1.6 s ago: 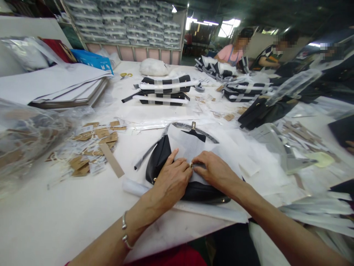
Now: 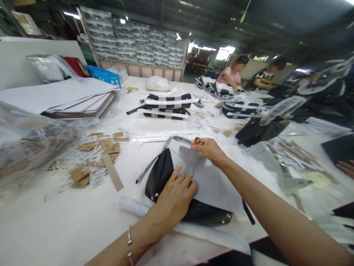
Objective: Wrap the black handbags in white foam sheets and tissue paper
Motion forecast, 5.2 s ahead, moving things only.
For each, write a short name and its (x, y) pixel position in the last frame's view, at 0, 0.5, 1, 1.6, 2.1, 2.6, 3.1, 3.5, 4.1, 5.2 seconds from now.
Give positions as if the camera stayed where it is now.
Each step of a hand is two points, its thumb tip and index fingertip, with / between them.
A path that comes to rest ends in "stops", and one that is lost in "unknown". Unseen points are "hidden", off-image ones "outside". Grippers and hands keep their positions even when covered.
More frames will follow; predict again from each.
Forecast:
white tissue paper sheet: (202, 176) (202, 177) (198, 175) (197, 174) (191, 173) (189, 169) (191, 176) (190, 175) (190, 177) (190, 182)
left hand: (188, 189)/(196, 187) (189, 187)/(191, 186) (195, 174)/(196, 174) (192, 165)/(192, 162) (192, 168)/(188, 161) (190, 166)/(182, 159) (187, 157)/(179, 161) (187, 157)/(180, 160) (184, 156)/(180, 146) (172, 151)/(178, 145)
right hand: (191, 147)/(191, 145) (193, 170)/(187, 163) (197, 168)/(190, 165) (205, 167)/(202, 165) (195, 168)/(192, 164) (186, 168)/(190, 165) (193, 154)/(194, 164) (195, 157)/(196, 149) (194, 156)/(195, 152) (195, 165)/(189, 169)

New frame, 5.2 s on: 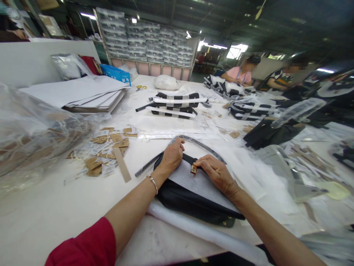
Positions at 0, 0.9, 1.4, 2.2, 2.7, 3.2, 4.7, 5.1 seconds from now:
left hand: (178, 149)/(184, 143) (181, 150)/(186, 151) (187, 170)/(188, 172) (187, 172)/(191, 174) (187, 177)/(194, 174) (188, 178)/(196, 175) (189, 172)/(195, 158) (188, 173)/(194, 158)
right hand: (201, 163)/(194, 166) (194, 172)/(189, 167) (195, 173)/(190, 169) (196, 172)/(192, 169) (197, 171)/(194, 168) (199, 169)/(195, 167) (197, 172)/(196, 161) (201, 171)/(197, 168)

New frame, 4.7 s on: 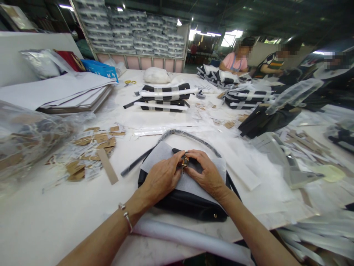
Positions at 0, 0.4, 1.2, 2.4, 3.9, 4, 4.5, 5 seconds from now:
black handbag with gold clasp: (184, 186) (183, 187) (183, 188) (184, 186) (184, 174) stops
white tissue paper sheet: (186, 171) (185, 172) (185, 173) (185, 169) (187, 163) (188, 162) (189, 163) (184, 162)
rolled white foam sheet: (190, 236) (190, 236) (190, 236) (190, 236) (173, 250) (173, 247) (187, 199) (182, 202)
left hand: (179, 168)/(184, 153) (178, 170)/(184, 153) (174, 172)/(181, 180) (177, 186)/(182, 195) (168, 189)/(172, 165) (169, 187)/(172, 164) (170, 182)/(174, 170) (168, 203)/(175, 172)
right hand: (187, 167)/(186, 156) (191, 167)/(186, 163) (186, 170)/(183, 170) (186, 176)/(188, 180) (181, 260)/(172, 245) (181, 253)/(171, 243) (180, 197)/(181, 199) (184, 202)/(183, 181)

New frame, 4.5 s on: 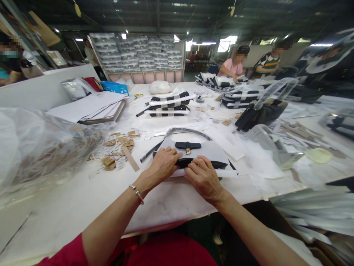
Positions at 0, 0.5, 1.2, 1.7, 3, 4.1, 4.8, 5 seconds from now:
black handbag with gold clasp: (189, 156) (188, 156) (188, 155) (188, 156) (189, 155) (190, 151) (191, 149) (192, 148)
rolled white foam sheet: (191, 172) (188, 177) (186, 168) (187, 168) (187, 166) (188, 161) (189, 152) (189, 153)
left hand: (178, 165)/(181, 157) (178, 180)/(181, 158) (178, 165)/(185, 159) (178, 168)/(186, 162) (185, 166)/(190, 158) (186, 158)/(195, 151) (190, 149)/(193, 144) (189, 153)/(192, 150)
right hand: (186, 172)/(187, 174) (190, 177)/(187, 160) (199, 166)/(192, 159) (202, 169)/(192, 161) (198, 166)/(193, 160) (204, 162)/(199, 156) (198, 154)/(195, 140) (197, 156)/(195, 149)

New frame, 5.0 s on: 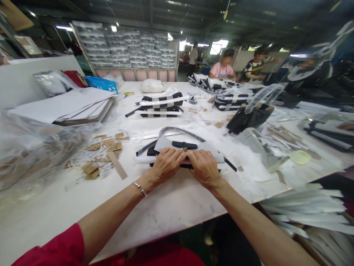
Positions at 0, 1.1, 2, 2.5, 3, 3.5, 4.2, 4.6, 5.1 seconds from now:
black handbag with gold clasp: (185, 153) (181, 150) (181, 151) (178, 152) stops
white tissue paper sheet: (185, 148) (180, 145) (177, 146) (173, 146) (172, 145) (172, 144) (171, 145) (174, 145) (174, 142)
rolled white foam sheet: (181, 159) (178, 161) (177, 161) (177, 162) (177, 161) (177, 160) (176, 161) (176, 162) (173, 159)
left hand: (182, 159)/(185, 156) (171, 159)/(178, 152) (171, 160)/(177, 152) (170, 160)/(176, 153) (169, 160)/(176, 151) (169, 160)/(175, 149) (169, 161)/(175, 149) (169, 161)/(176, 150) (169, 157)/(171, 146)
right hand: (190, 161)/(188, 155) (223, 166)/(223, 166) (202, 183)/(204, 187) (222, 176)/(222, 175) unknown

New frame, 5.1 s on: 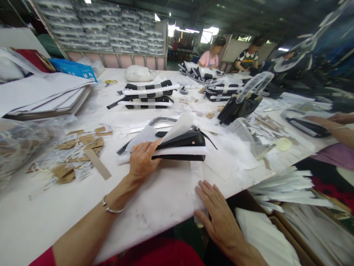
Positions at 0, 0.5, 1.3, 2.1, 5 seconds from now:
black handbag with gold clasp: (167, 144) (165, 140) (165, 142) (168, 148) (156, 166)
white tissue paper sheet: (164, 134) (159, 131) (159, 131) (160, 139) (152, 156)
rolled white foam sheet: (163, 153) (163, 148) (163, 149) (165, 156) (154, 182)
translucent wrapping strip: (197, 188) (196, 188) (199, 187) (164, 212) (150, 211)
left hand: (159, 152)/(160, 140) (156, 149)/(155, 137) (154, 151)/(156, 137) (159, 156)/(165, 142) (150, 178)/(157, 166)
right hand: (199, 209)/(196, 189) (190, 187)/(187, 179) (201, 172)/(198, 175) (177, 179)/(175, 182) (173, 192)/(172, 191)

